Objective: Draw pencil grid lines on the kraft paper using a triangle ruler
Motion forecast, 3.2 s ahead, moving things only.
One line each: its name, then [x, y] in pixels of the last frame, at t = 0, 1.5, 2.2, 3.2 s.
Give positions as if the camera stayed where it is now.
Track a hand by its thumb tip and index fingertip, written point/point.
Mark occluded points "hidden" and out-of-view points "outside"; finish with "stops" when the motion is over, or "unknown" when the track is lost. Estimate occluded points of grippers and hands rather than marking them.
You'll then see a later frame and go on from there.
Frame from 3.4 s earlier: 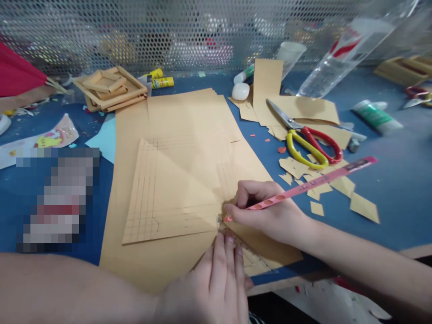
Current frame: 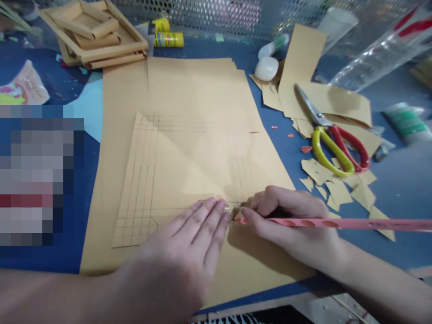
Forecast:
pink pencil: [337, 223] [344, 212] [364, 192] [252, 249]
clear triangle ruler: [221, 219] [210, 218] [204, 226] hidden
left hand: [212, 254]/[230, 218] [198, 254]/[214, 224] [216, 291]/[209, 223] outside
right hand: [246, 211]/[269, 226] [241, 208]/[264, 219] [280, 170]/[281, 187] [214, 241]/[221, 188]

